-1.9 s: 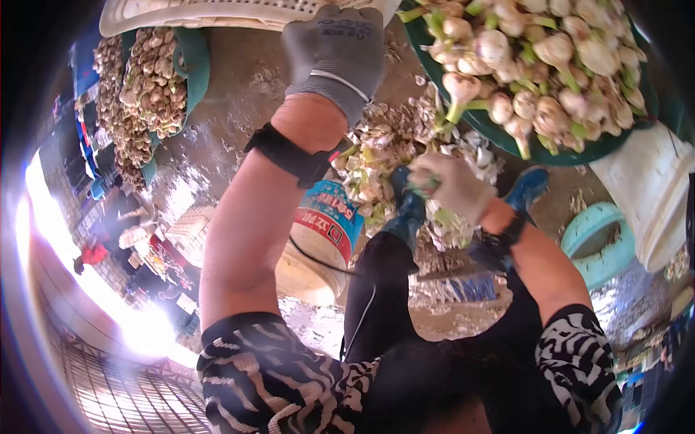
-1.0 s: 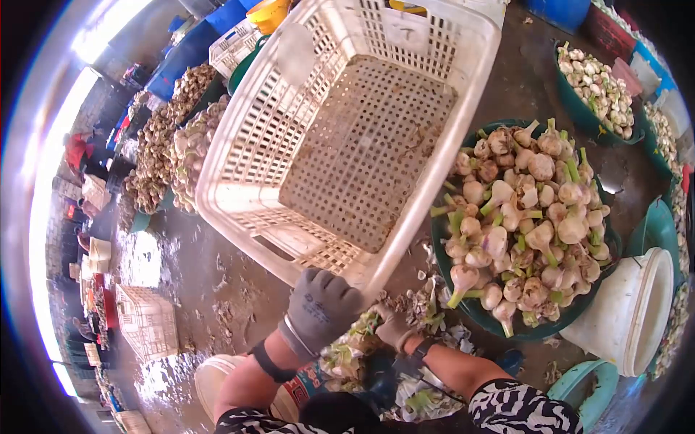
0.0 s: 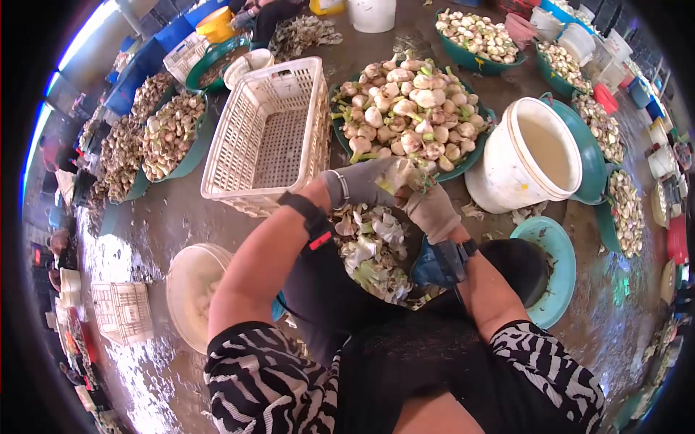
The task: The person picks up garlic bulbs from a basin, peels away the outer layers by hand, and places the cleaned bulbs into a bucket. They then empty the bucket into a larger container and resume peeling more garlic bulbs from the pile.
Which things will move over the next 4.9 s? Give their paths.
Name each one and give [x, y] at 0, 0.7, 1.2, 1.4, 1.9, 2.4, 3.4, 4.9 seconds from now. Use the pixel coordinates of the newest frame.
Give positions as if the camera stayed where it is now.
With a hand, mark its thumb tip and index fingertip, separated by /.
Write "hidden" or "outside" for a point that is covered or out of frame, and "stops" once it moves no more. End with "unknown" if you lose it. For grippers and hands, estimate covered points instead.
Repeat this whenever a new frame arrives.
large teal basin: [583, 146] [583, 146] [583, 146] [583, 146] [583, 146] [583, 146] [583, 146] [604, 182]
small green-handled knife: [421, 182] [399, 188] [409, 193] [414, 195] [436, 202] [498, 189] [577, 173] [610, 213]
garlic bulb with green stem: [400, 175] [375, 192] [386, 191] [389, 187] [422, 193] [391, 169] hidden hidden
left hand: [391, 203]/[391, 162] [390, 214]/[371, 174] [397, 196]/[385, 180] [378, 170]/[390, 179] [420, 191]/[416, 178] [376, 153]/[398, 154] [425, 141]/[424, 137] [520, 155]/[517, 157]
right hand: [414, 179]/[406, 171] [386, 178]/[382, 181] [400, 191]/[392, 187] [405, 189]/[401, 180] [423, 198]/[416, 192] [400, 232]/[398, 223] [584, 172]/[596, 172] [612, 214]/[611, 212]

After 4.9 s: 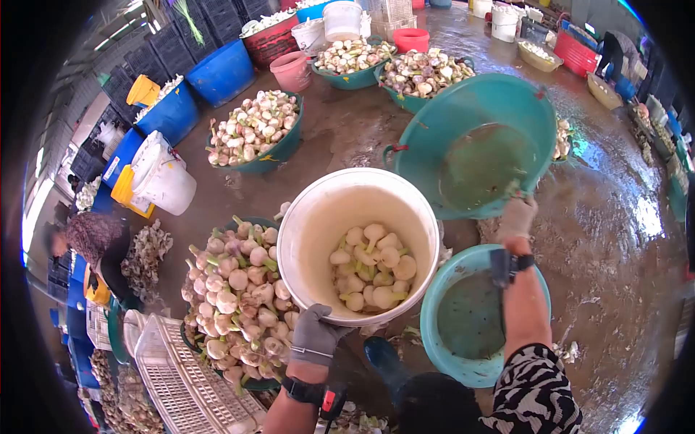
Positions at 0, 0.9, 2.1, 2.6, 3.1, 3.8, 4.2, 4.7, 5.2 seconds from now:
plain white bucket: [358, 247] [358, 224] [362, 190] stops
large teal basin: [476, 146] [551, 231] stops
small green-handled knife: [514, 191] [439, 252] hidden hidden hidden [291, 404] hidden hidden hidden
heap of garlic peels: [364, 421] [364, 421] [364, 421] [364, 421] [364, 421] [364, 421] [338, 429] [356, 417] [384, 259]
left hand: [326, 307]/[335, 292] [318, 273]/[323, 262] outside [412, 409]/[423, 410] outside outside outside outside/[347, 424] [320, 404]/[322, 388]
right hand: [516, 188]/[514, 188] [413, 279]/[407, 254] [480, 324]/[478, 320] [475, 314]/[473, 313] [453, 314]/[448, 314] [298, 414]/[290, 411] [280, 413]/[273, 406] [346, 432]/[349, 430] [365, 262]/[346, 271]

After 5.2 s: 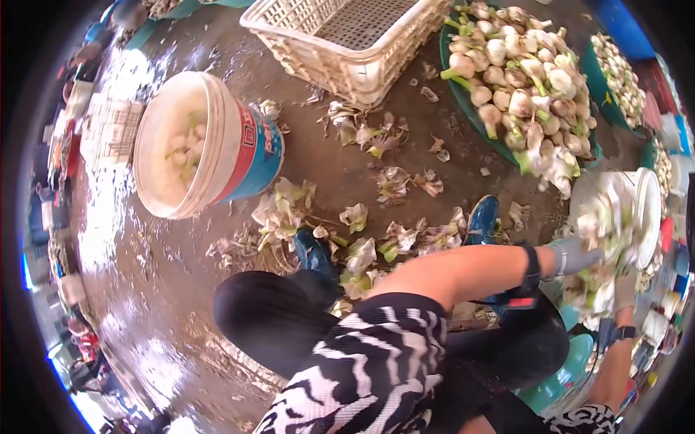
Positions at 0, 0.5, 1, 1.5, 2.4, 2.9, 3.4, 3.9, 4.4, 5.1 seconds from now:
bucket with red and blue label: [206, 145] [206, 145] [206, 145] [206, 145] [206, 145] [211, 149] [231, 140] stops
small green-handled knife: hidden [363, 143] hidden hidden [578, 160] [637, 176] [634, 173] [631, 171] [627, 167] [622, 148]
heap of garlic peels: [603, 244] [583, 300] stops
handful of garlic peels: [396, 247] [396, 247] [406, 248] [561, 187] hidden hidden hidden hidden hidden hidden
garlic bulb with green stem: hidden hidden hidden hidden hidden hidden hidden hidden [561, 113] [557, 82]
left hand: [579, 238]/[582, 232] [280, 192]/[265, 204] [386, 231]/[368, 238] [570, 186]/[566, 197] [478, 261]/[473, 256] [219, 131]/[218, 124] [240, 155]/[230, 141] [585, 154]/[591, 95] [625, 223]/[640, 159] [650, 133]/[633, 149]
right hand: [624, 245]/[622, 231] [361, 138]/[361, 113] [424, 238]/[429, 231] [542, 196]/[538, 196] [579, 151]/[576, 150] [636, 179]/[632, 167] [540, 117]/[541, 108] [591, 137]/[584, 128] [623, 166]/[619, 162] [611, 161]/[611, 152]

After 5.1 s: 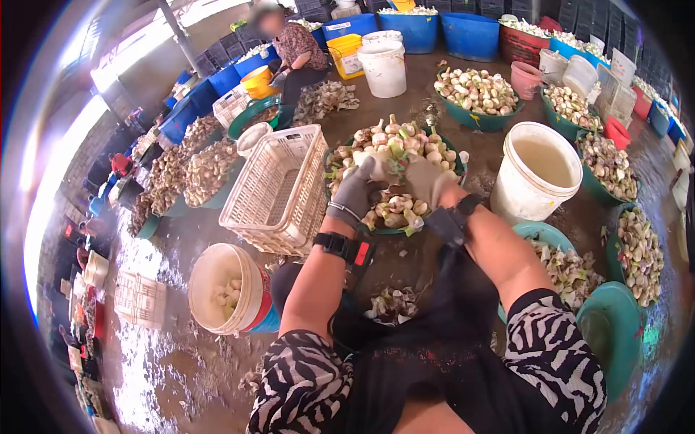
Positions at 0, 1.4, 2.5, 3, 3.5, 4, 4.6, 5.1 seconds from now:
small green-handled knife: [397, 167] [378, 197] [386, 206] [389, 213] [392, 217] [370, 250] [382, 210] [391, 214]
garlic bulb with green stem: [379, 166] [376, 240] [278, 223] stops
garlic bulb with green stem: hidden hidden [371, 212] [366, 214] [375, 210] [284, 177] hidden hidden
left hand: [360, 155]/[380, 166] [352, 185]/[364, 194] [378, 220]/[371, 203] [360, 203]/[369, 208] [372, 218]/[366, 206] [275, 178]/[290, 173] [369, 209]/[358, 188] [377, 221]/[369, 203]
right hand: [395, 182]/[395, 177] [376, 192]/[373, 191] [381, 206]/[376, 207] [385, 220]/[380, 213] [372, 227]/[372, 221] [363, 254]/[368, 241] [376, 208]/[376, 209] [389, 214]/[391, 215]

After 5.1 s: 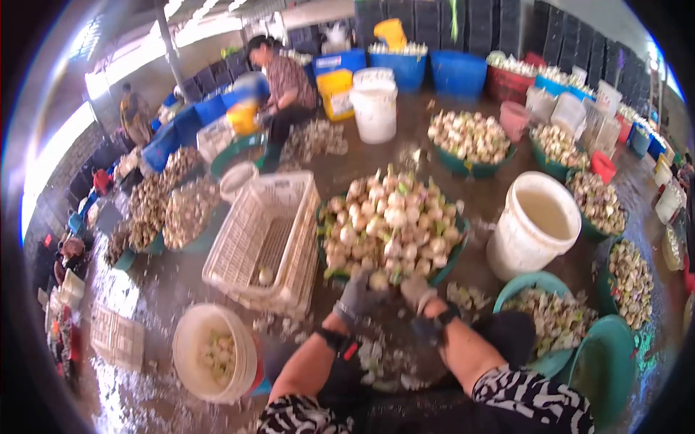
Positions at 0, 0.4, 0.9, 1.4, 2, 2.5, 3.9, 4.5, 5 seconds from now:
small green-handled knife: [397, 281] [401, 284] [400, 286] [403, 286] [385, 291] [467, 228] [398, 283] [403, 280] [401, 294]
garlic bulb with green stem: [379, 281] [378, 282] [378, 283] [378, 285] [362, 270] [445, 207] hidden hidden hidden
garlic bulb with green stem: hidden hidden hidden hidden hidden hidden [387, 279] [388, 285] [380, 301]
left hand: [387, 293]/[376, 272] [374, 277]/[378, 271] [366, 269]/[371, 269] [372, 271]/[376, 268] [349, 258]/[360, 258] [362, 249]/[365, 250] [391, 278]/[381, 277] [395, 296]/[386, 274] [371, 284]/[381, 284]
right hand: [396, 282]/[397, 282] [392, 289]/[390, 284] [388, 289]/[385, 283] [398, 291]/[393, 284] [384, 299]/[381, 296] [435, 221]/[425, 218] [400, 284]/[393, 279] [396, 276]/[394, 280] [398, 295]/[392, 290]

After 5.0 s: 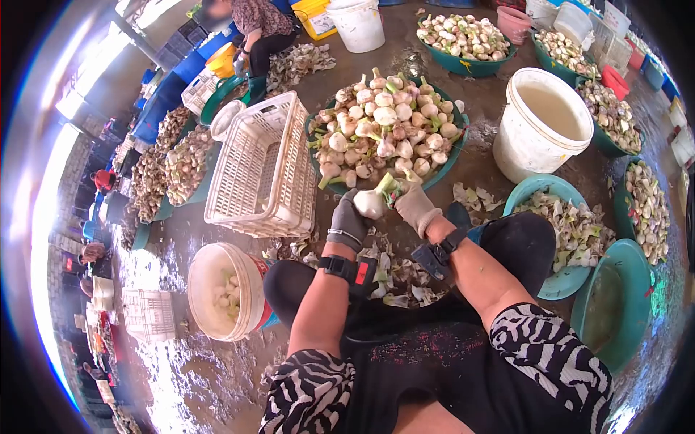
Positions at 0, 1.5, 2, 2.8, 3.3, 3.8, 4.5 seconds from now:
small green-handled knife: [393, 193] hidden [392, 203] [338, 154] [370, 170] [379, 176] hidden
garlic bulb with green stem: [370, 203] [357, 187] [276, 168] hidden hidden hidden hidden
garlic bulb with green stem: hidden hidden hidden [318, 165] [351, 177] [355, 176] [334, 167]
left hand: [358, 185]/[369, 184] [331, 178]/[353, 168] [259, 173]/[278, 163] [320, 168]/[301, 155] [360, 191]/[343, 165] [340, 172]/[342, 168] [313, 161]/[327, 156]
right hand: [389, 194]/[382, 190] [391, 253]/[391, 250] [388, 206]/[382, 201] [331, 156]/[328, 157] [361, 174]/[359, 179] [375, 189]/[370, 185] [367, 237]/[362, 227]

